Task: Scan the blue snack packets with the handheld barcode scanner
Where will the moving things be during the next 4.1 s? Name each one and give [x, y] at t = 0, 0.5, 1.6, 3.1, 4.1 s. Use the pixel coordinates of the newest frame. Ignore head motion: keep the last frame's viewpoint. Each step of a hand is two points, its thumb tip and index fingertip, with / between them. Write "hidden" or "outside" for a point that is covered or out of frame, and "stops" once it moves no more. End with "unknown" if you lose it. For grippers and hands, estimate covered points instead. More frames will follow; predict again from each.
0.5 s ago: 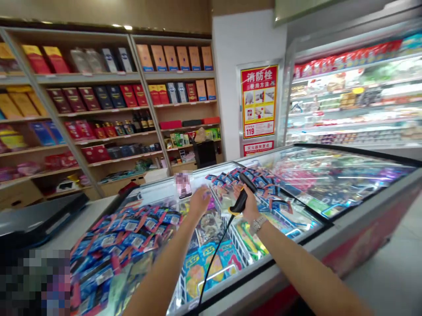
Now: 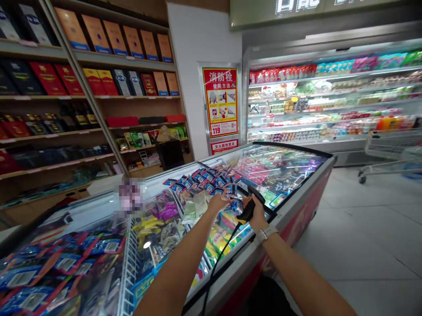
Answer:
black and yellow barcode scanner: [251, 205] [233, 201] [167, 234] [190, 200] [227, 188]
blue snack packet: [233, 203] [218, 205] [140, 228] hidden hidden
left hand: [232, 200]/[229, 207] [220, 202]/[214, 203] [136, 226]/[137, 226] [133, 211]/[138, 206] [218, 180]/[215, 182]
right hand: [252, 193]/[249, 197] [231, 191]/[229, 194] [154, 235]/[161, 238] [188, 191]/[185, 193] [228, 178]/[227, 181]

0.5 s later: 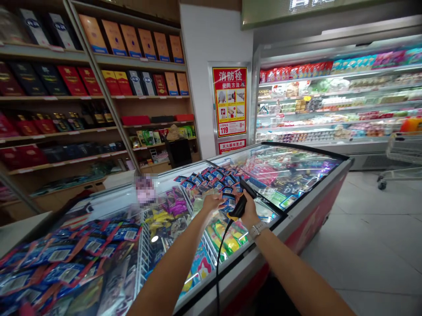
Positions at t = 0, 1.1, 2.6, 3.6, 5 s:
black and yellow barcode scanner: [243, 199] [180, 226] [201, 196] [236, 186] [172, 228]
blue snack packet: [228, 202] [154, 219] hidden hidden hidden
blue snack packet: hidden hidden hidden [228, 175] [144, 213]
left hand: [229, 200]/[224, 200] [152, 218]/[152, 218] [149, 203]/[153, 199] [228, 178]/[225, 180] [139, 219]/[141, 222]
right hand: [241, 189]/[239, 192] [169, 226]/[175, 229] [199, 187]/[196, 190] [237, 177]/[237, 180] [161, 221]/[166, 227]

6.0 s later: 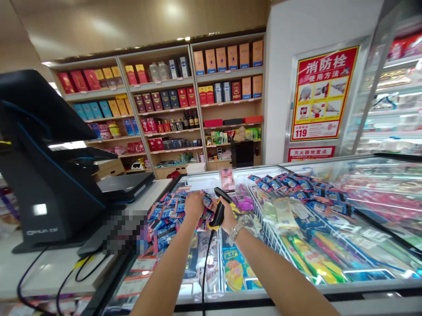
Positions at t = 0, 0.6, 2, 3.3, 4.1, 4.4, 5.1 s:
black and yellow barcode scanner: [220, 208] [315, 196] [276, 201] [227, 204] [192, 209] [243, 196] [321, 200]
blue snack packet: hidden hidden [256, 190] [207, 198] hidden hidden hidden
left hand: [202, 199]/[207, 197] [273, 190]/[277, 188] [257, 192]/[252, 193] [198, 196]/[204, 199] [162, 205]/[166, 198] [206, 190]/[210, 185] [298, 190]/[300, 187]
right hand: [222, 194]/[217, 199] [315, 186]/[309, 189] [275, 190]/[273, 191] [225, 194]/[221, 194] [189, 198]/[186, 199] [243, 186]/[239, 187] [326, 191]/[322, 193]

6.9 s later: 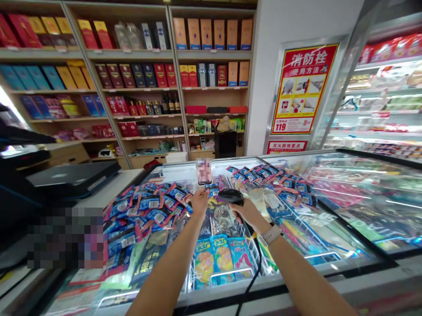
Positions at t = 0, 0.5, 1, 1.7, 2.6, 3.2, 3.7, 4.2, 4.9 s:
black and yellow barcode scanner: [237, 205] [236, 206] [213, 200] [154, 208] [308, 200] [304, 200] [266, 193] [234, 207] [236, 210]
blue snack packet: [212, 191] [212, 191] [192, 187] [138, 204] hidden hidden hidden hidden hidden
blue snack packet: hidden hidden hidden hidden hidden [284, 184] [242, 180] [230, 186] [212, 195]
left hand: [208, 190]/[208, 190] [209, 191]/[207, 191] [187, 187]/[185, 178] [132, 202]/[140, 197] [262, 186]/[264, 181] [285, 191]/[280, 189] [244, 182]/[237, 186] unknown
right hand: [227, 205]/[232, 210] [227, 208]/[234, 214] [211, 190]/[209, 192] [154, 195]/[148, 198] [310, 189]/[306, 192] [306, 190]/[301, 192] [265, 183]/[263, 187] [224, 204]/[228, 211] [227, 208]/[231, 215]

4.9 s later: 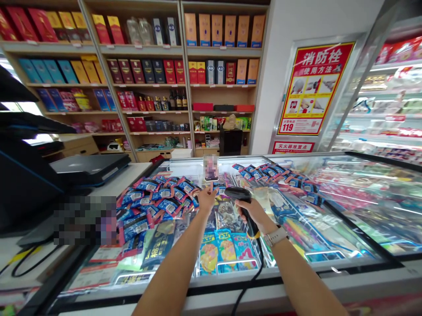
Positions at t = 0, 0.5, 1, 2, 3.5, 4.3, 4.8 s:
black and yellow barcode scanner: [243, 204] [204, 189] [182, 192] [325, 206] [240, 198] [234, 208] [238, 202]
blue snack packet: [219, 189] [185, 180] [172, 187] hidden hidden hidden hidden
blue snack packet: hidden hidden hidden [313, 191] [212, 194] stops
left hand: [217, 188]/[214, 195] [182, 179]/[182, 173] [170, 185]/[172, 188] [312, 191]/[314, 191] [210, 193]/[201, 201] stops
right hand: [234, 201]/[238, 208] [203, 179]/[200, 180] [181, 180]/[175, 183] [328, 199]/[326, 202] [233, 191]/[234, 197] [226, 211]/[231, 215] [234, 194]/[232, 197]

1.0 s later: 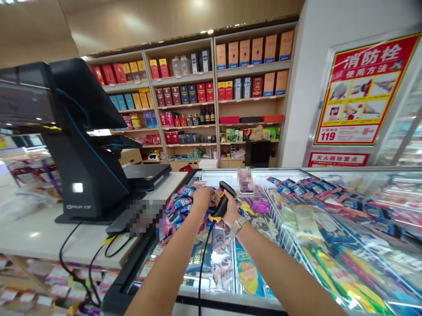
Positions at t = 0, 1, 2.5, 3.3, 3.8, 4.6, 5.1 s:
black and yellow barcode scanner: [224, 200] [411, 237] [289, 212] [283, 223] [287, 217] [215, 225] [222, 223]
blue snack packet: hidden [386, 215] [252, 206] [250, 207] [252, 209] hidden hidden
left hand: [211, 193]/[212, 196] [385, 214]/[388, 215] [251, 204]/[242, 211] [251, 204]/[241, 213] [251, 205]/[243, 212] [198, 218]/[197, 205] [203, 218]/[200, 202]
right hand: [223, 188]/[218, 191] [416, 228]/[413, 232] [280, 205]/[281, 211] [274, 225]/[279, 230] [282, 208]/[278, 211] [212, 215]/[209, 215] [219, 212]/[217, 213]

